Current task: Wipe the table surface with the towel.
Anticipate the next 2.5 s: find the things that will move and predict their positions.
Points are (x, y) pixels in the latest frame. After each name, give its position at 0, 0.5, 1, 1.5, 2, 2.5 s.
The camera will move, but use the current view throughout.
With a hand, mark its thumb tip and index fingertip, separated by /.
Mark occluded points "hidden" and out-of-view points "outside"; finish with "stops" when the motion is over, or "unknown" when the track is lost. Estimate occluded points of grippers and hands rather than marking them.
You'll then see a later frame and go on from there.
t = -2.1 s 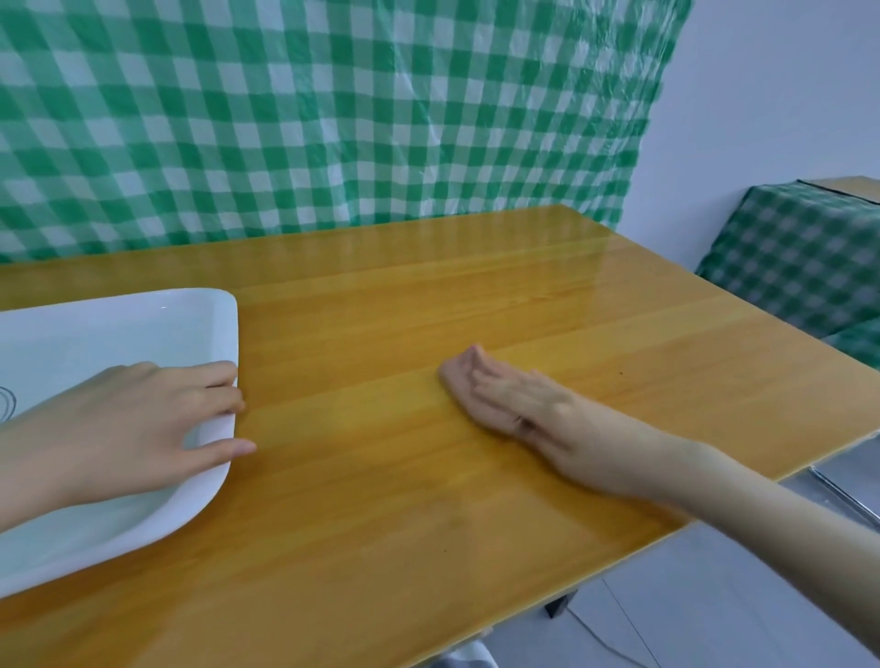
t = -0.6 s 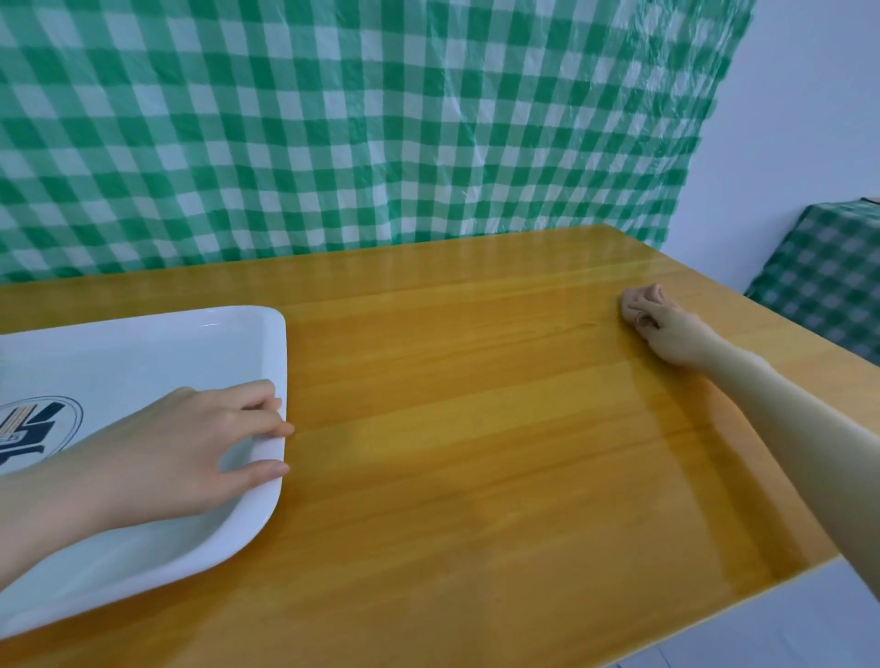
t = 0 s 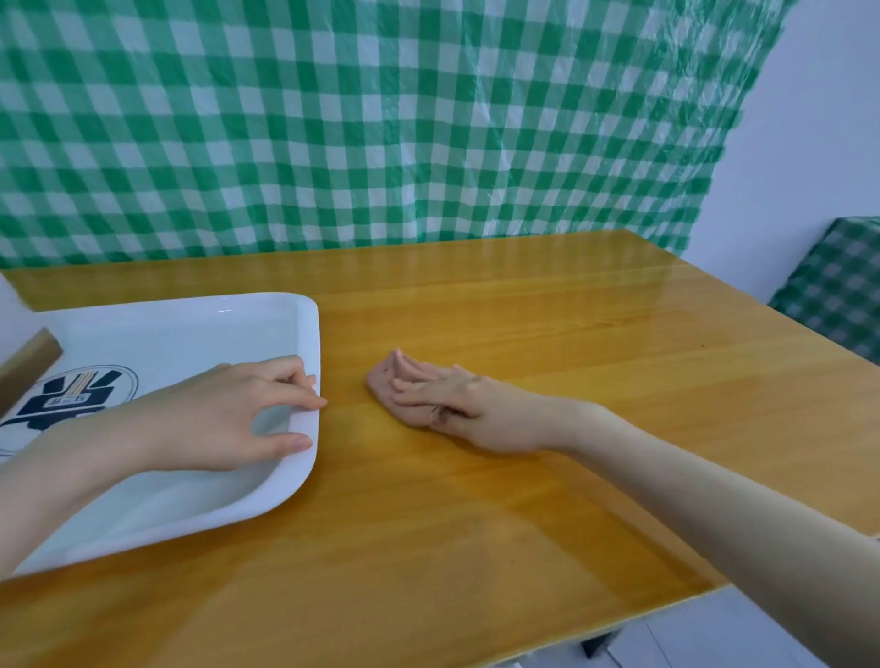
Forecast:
pinkish-brown towel: (403, 390) (356, 496) (293, 557) (423, 553) (691, 421) (586, 533)
left hand: (307, 439)/(343, 408) (315, 445)/(340, 406) (318, 452)/(336, 410) (322, 454)/(334, 414) (307, 449)/(333, 413) (308, 446)/(332, 413)
right hand: (427, 410)/(388, 385) (379, 506)/(316, 476) (325, 521)/(242, 503) (490, 571)/(405, 530) (706, 458)/(663, 408) (630, 592)/(563, 520)

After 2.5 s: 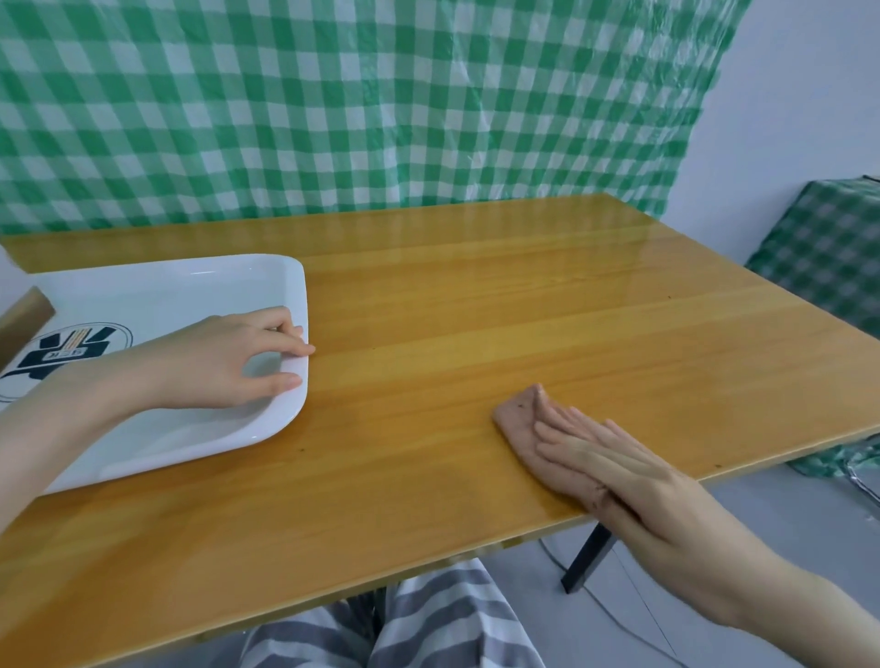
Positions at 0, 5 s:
left hand: (299, 375)/(320, 358) (19, 484)/(99, 469)

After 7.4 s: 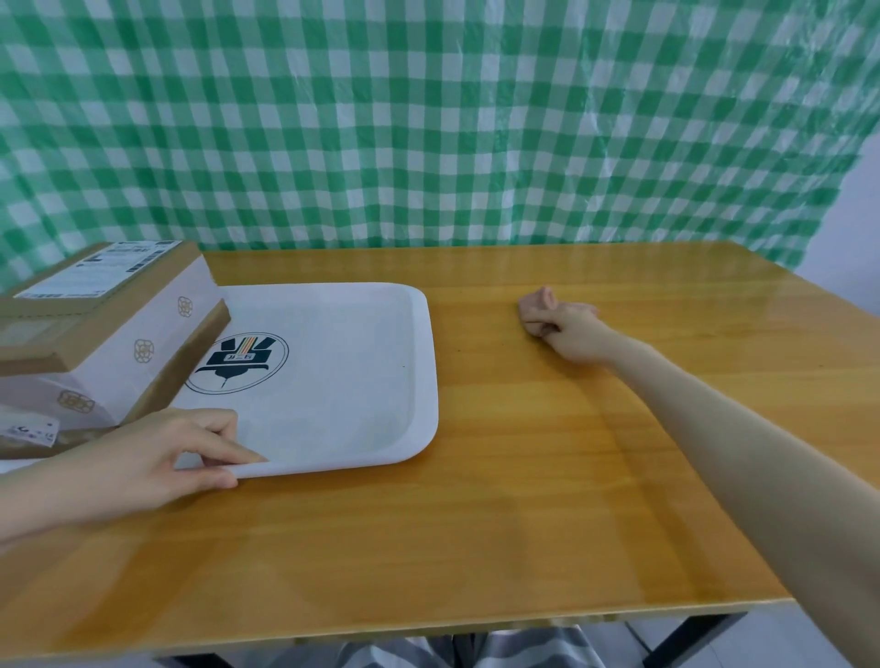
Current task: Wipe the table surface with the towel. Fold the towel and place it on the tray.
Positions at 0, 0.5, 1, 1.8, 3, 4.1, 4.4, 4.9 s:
pinkish-brown towel: (546, 311) (511, 416) (709, 415) (469, 249) (473, 253) (536, 255) (539, 221) (463, 242)
left hand: (233, 477)/(274, 461) (225, 482)/(275, 458) (234, 477)/(277, 466) (441, 204)/(443, 195) (405, 161)/(411, 167) (504, 225)/(498, 260) (509, 259)/(512, 257) (460, 175)/(462, 185)
right hand: (553, 332)/(518, 325) (539, 427)/(511, 429) (693, 384)/(666, 389) (525, 192)/(493, 169) (555, 201)/(562, 161) (567, 148)/(531, 164) (587, 128)/(542, 133) (504, 228)/(528, 196)

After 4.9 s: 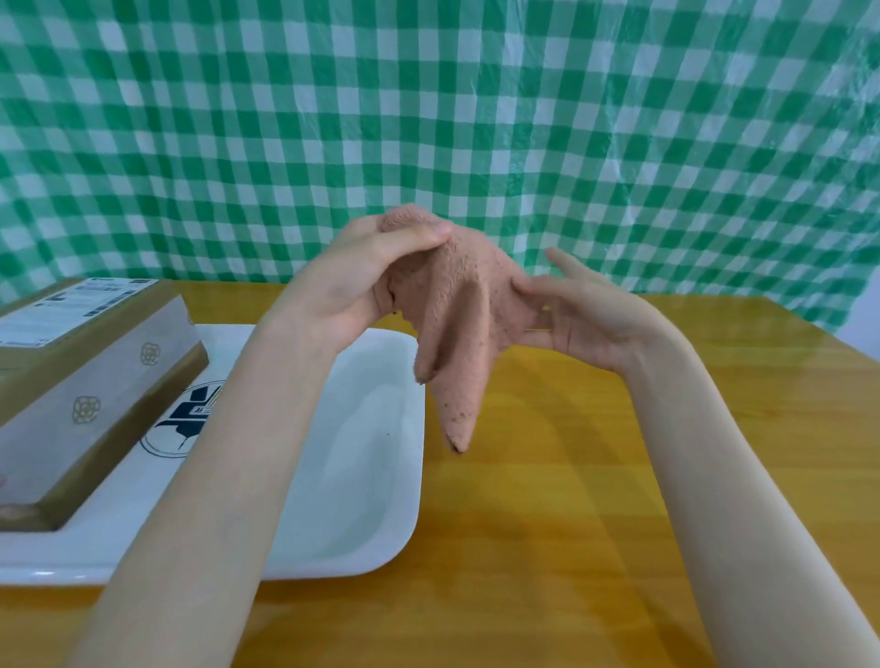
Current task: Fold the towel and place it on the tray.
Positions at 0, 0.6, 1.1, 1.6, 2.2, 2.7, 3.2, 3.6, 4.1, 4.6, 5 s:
pinkish-brown towel: (461, 303) (438, 292) (470, 307) (473, 304) (465, 296) (510, 312) (503, 350) (461, 300) (449, 299) (463, 272) (469, 295)
left hand: (457, 233)/(458, 243) (429, 225)/(434, 232) (411, 258)/(417, 259) (414, 252)/(417, 239) (396, 231)/(403, 243) (423, 256)/(435, 275) (503, 336)/(498, 349) (448, 245)/(469, 242) (432, 244)/(442, 251) (433, 255)/(442, 236) (420, 270)/(441, 261)
right hand: (509, 290)/(540, 249) (471, 286)/(458, 281) (535, 275)/(548, 221) (544, 276)/(546, 222) (540, 242)/(539, 241) (569, 195)/(555, 210) (511, 252)/(500, 258) (537, 243)/(461, 286) (501, 262)/(468, 282) (496, 268)/(494, 225) (514, 283)/(494, 242)

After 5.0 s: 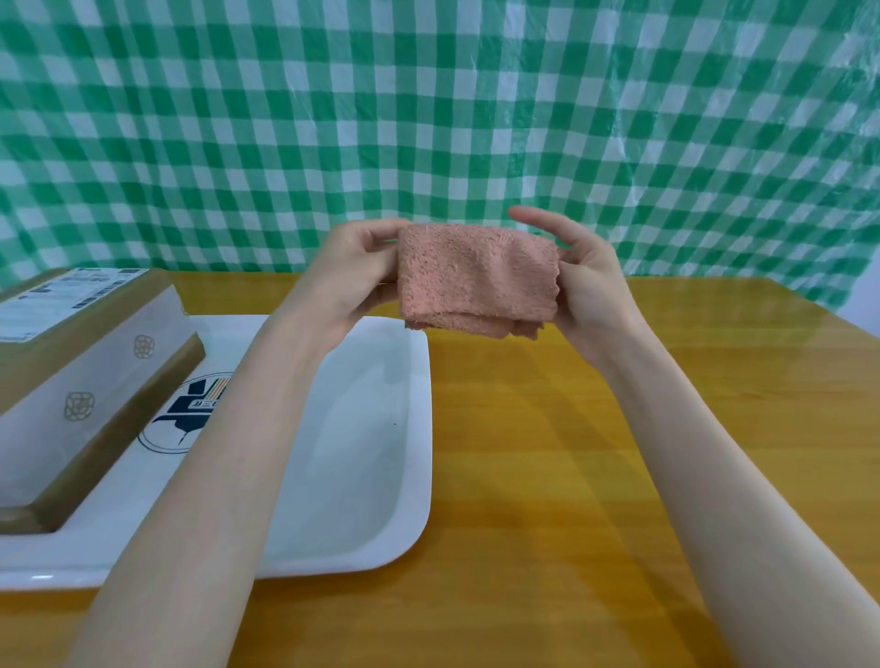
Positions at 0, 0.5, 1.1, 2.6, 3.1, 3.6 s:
pinkish-brown towel: (477, 278) (479, 288) (462, 277) (456, 303) (332, 364) (250, 476)
left hand: (426, 253)/(449, 243) (423, 245)/(453, 225) (418, 243)/(446, 235) (426, 262)/(431, 257) (319, 302)/(336, 313) (224, 461)/(245, 414)
right hand: (524, 265)/(503, 222) (528, 262)/(518, 239) (525, 261)/(499, 253) (491, 261)/(482, 276) (372, 367)/(382, 346) (282, 455)/(305, 408)

